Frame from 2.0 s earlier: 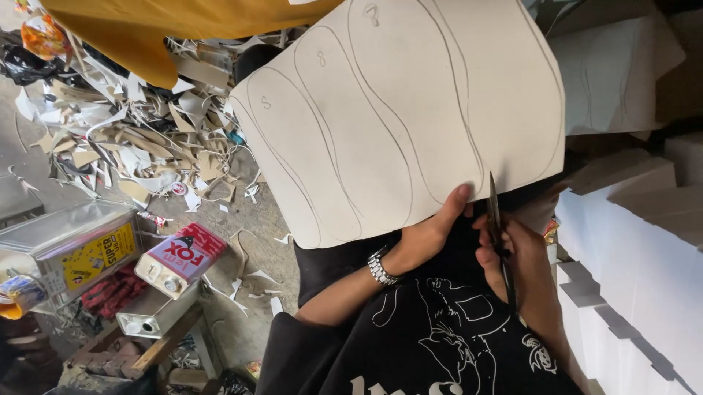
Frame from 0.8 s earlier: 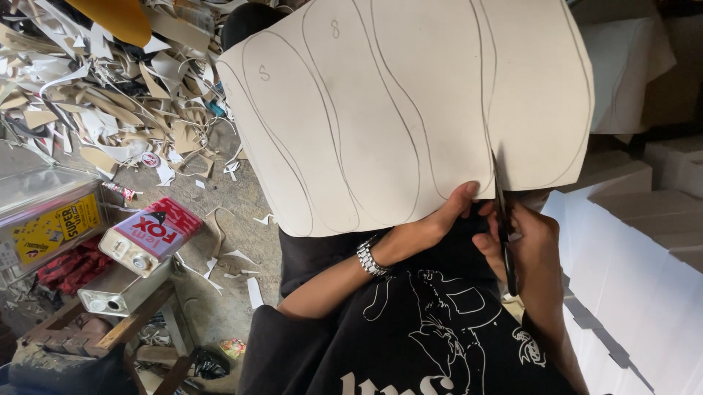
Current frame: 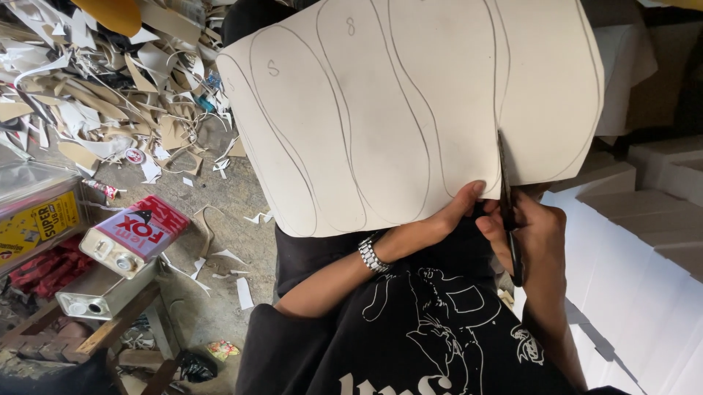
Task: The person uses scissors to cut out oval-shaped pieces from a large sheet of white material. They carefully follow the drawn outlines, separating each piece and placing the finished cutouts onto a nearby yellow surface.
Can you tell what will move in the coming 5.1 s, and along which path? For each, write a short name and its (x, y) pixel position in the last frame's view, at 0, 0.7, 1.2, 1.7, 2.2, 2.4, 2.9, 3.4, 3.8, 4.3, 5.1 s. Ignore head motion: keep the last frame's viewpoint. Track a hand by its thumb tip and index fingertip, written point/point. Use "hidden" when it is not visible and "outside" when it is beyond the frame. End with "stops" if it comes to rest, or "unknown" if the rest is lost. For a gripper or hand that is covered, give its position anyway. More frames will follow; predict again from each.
black-handled scissors: (507, 204) (505, 202) (505, 205) (501, 199) (492, 195) (490, 191) (491, 180) (504, 167) (518, 150) (530, 132) (530, 101)
large white sheet with drawn outlines: (401, 115) (400, 118) (395, 116) (392, 117) (389, 123) (388, 124) (395, 129) (409, 132) (392, 129) (376, 130) (366, 133)
left hand: (473, 201)/(465, 202) (468, 210)/(475, 199) (466, 204)/(482, 188) (485, 188)/(489, 184) (476, 189)/(489, 184) (467, 191)/(484, 185) (469, 202)/(466, 213) (485, 199)/(469, 208) (481, 210)/(471, 166) (479, 212)/(467, 153) (480, 214)/(464, 163)
right hand: (474, 215)/(491, 215) (478, 204)/(497, 224) (490, 213)/(487, 235) (470, 201)/(490, 216) (468, 193)/(475, 210) (464, 190)/(473, 200) (476, 184)/(479, 197) (481, 163)/(492, 190) (487, 154)/(514, 182) (495, 141)/(532, 165) (498, 110)/(534, 134)

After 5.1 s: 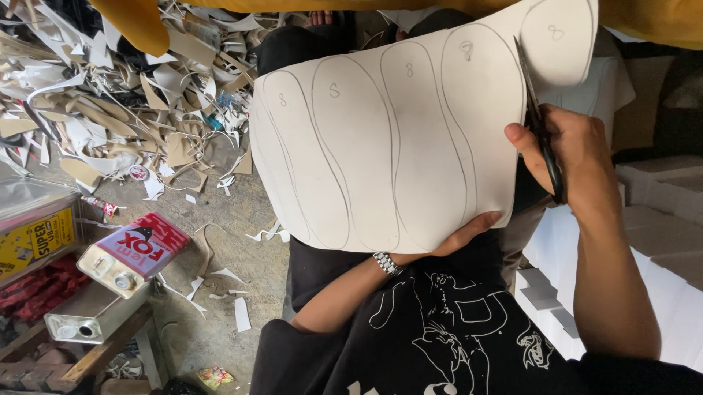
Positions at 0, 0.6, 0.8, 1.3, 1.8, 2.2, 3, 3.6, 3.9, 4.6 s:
black-handled scissors: (537, 118) (528, 102) (532, 97) (530, 121) (542, 120) (551, 120) outside (468, 226) (465, 239) (467, 245)
large white sheet with drawn outlines: (393, 145) (387, 143) (389, 145) (390, 173) stops
white insole-shaped cutout: hidden hidden hidden (579, 40) (567, 8) (587, 26) (504, 119) (400, 235) (402, 234) (408, 253)
left hand: (496, 221)/(480, 174) (492, 214)/(467, 163) (493, 218)/(476, 178) (600, 28)/outside outside (566, 9)/outside unknown
right hand: (509, 127)/(542, 148) (495, 105)/(540, 134) (498, 96)/(537, 126) (507, 119)/(544, 141) (509, 129)/(544, 153) (516, 123)/(544, 133) (647, 222)/(666, 164) (441, 253)/(444, 206) (433, 260)/(448, 241) (433, 267)/(465, 248)

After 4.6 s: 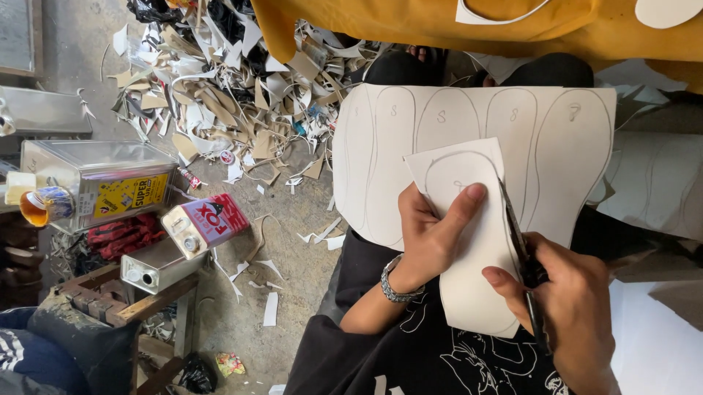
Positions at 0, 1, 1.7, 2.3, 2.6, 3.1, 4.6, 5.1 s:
black-handled scissors: (523, 258) (539, 260) (547, 262) (550, 258) (550, 254) (557, 259) (541, 259) (552, 258)
white insole-shaped cutout: (470, 236) (487, 229) (494, 237) (489, 238) (488, 241) (489, 245) (432, 238) (433, 239)
left hand: (477, 187)/(452, 218) (502, 216)/(501, 212) (505, 226)/(510, 216) (507, 230)/(497, 246) (506, 237)/(501, 244) (509, 249)/(520, 247) (514, 226)/(530, 265) (485, 226)/(507, 230)
right hand: (486, 269)/(520, 264) (497, 283)/(535, 260) (508, 300)/(536, 250) (504, 297)/(542, 256) (506, 303)/(568, 271) (510, 303)/(551, 247) (499, 285)/(533, 255) (504, 293)/(549, 266)

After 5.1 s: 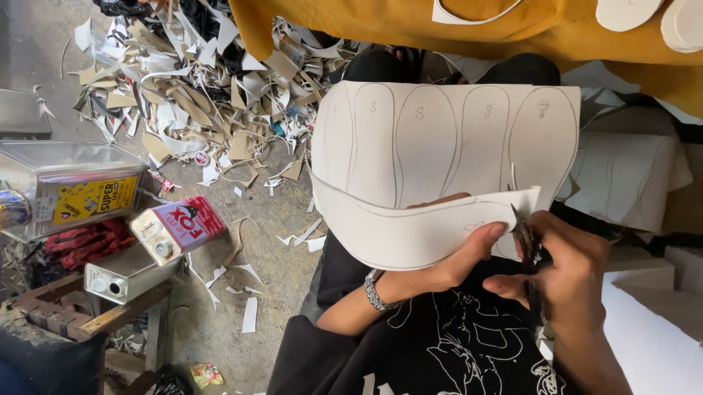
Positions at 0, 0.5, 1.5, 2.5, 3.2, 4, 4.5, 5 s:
white insole-shaped cutout: (415, 235) (402, 229) (386, 183) (387, 153) (386, 154) (401, 159) (420, 166) (405, 153)
left hand: (464, 221)/(486, 223) (500, 237)/(452, 247) (449, 223)/(474, 209) (447, 205)/(451, 214) (438, 191)/(440, 208) (454, 210)/(461, 208) (466, 220)/(471, 223) (437, 198)/(412, 237)
right hand: (485, 283)/(526, 256) (486, 287)/(516, 224) (495, 286)/(531, 237) (491, 282)/(525, 244) (487, 284)/(538, 258) (486, 280)/(541, 263) (482, 280)/(536, 259) (474, 284)/(517, 249)

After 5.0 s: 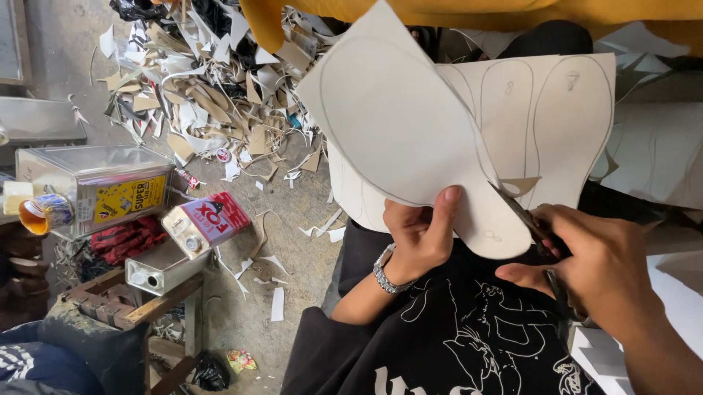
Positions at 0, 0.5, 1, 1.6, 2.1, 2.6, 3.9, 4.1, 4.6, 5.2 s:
black-handled scissors: (538, 236) (534, 236) (531, 230) (523, 235) (521, 241) (522, 255) (521, 242) (524, 245) (528, 243) (535, 244)
white insole-shaped cutout: (415, 140) (421, 150) (426, 146) (427, 149) (458, 155) (451, 184) (459, 202) (460, 205) (468, 212) (472, 210)
left hand: (450, 187)/(425, 228) (456, 194)/(428, 235) (462, 195)/(436, 234) (467, 198)/(445, 235) (459, 215)/(457, 228) (445, 227)/(430, 200) (475, 200)/(457, 213) (478, 205)/(453, 219) (488, 210)/(468, 230) (500, 215)/(463, 244)
right hand: (494, 275)/(542, 237) (490, 276)/(535, 237) (485, 274)/(532, 233) (484, 278)/(515, 228) (499, 304)/(510, 244) (503, 272)/(512, 250) (508, 241)/(505, 241) (517, 256)/(513, 253) (521, 242)/(517, 249) (520, 235)/(531, 239)

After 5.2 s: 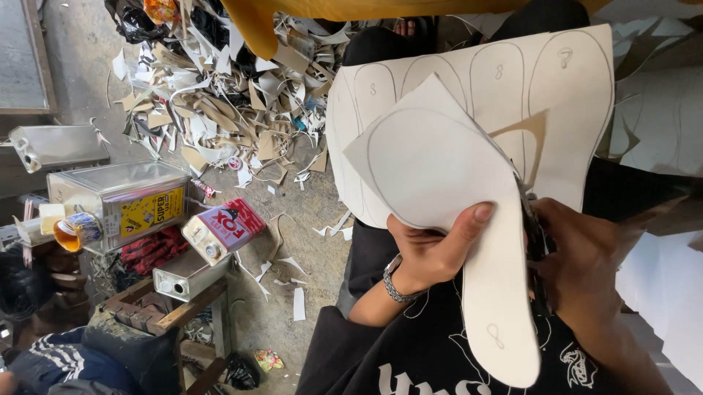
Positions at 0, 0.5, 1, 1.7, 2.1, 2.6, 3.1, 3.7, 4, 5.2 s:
black-handled scissors: (533, 236) (534, 229) (531, 230) (532, 225) (532, 221) (535, 220) (538, 219) (542, 226) stops
white insole-shaped cutout: (461, 206) (462, 208) (473, 213) (471, 222) (468, 222) (468, 221) (465, 210) (470, 214) (459, 202) (463, 213)
left hand: (489, 210)/(456, 241) (488, 215)/(476, 226) (478, 185)/(450, 222) (474, 191)/(438, 229) (472, 190)/(432, 232) (475, 195)/(431, 235) (474, 203)/(437, 235) (478, 216)/(449, 243) (476, 221)/(469, 203) (478, 223)/(471, 220)
right hand: (515, 228)/(529, 231) (498, 245)/(536, 249) (529, 231)/(537, 249) (509, 251)/(538, 242) (506, 281)/(537, 239) (502, 274)/(538, 236) (497, 268)/(541, 228) (506, 274)/(544, 225) (499, 274)/(534, 232) (497, 283)/(542, 227)

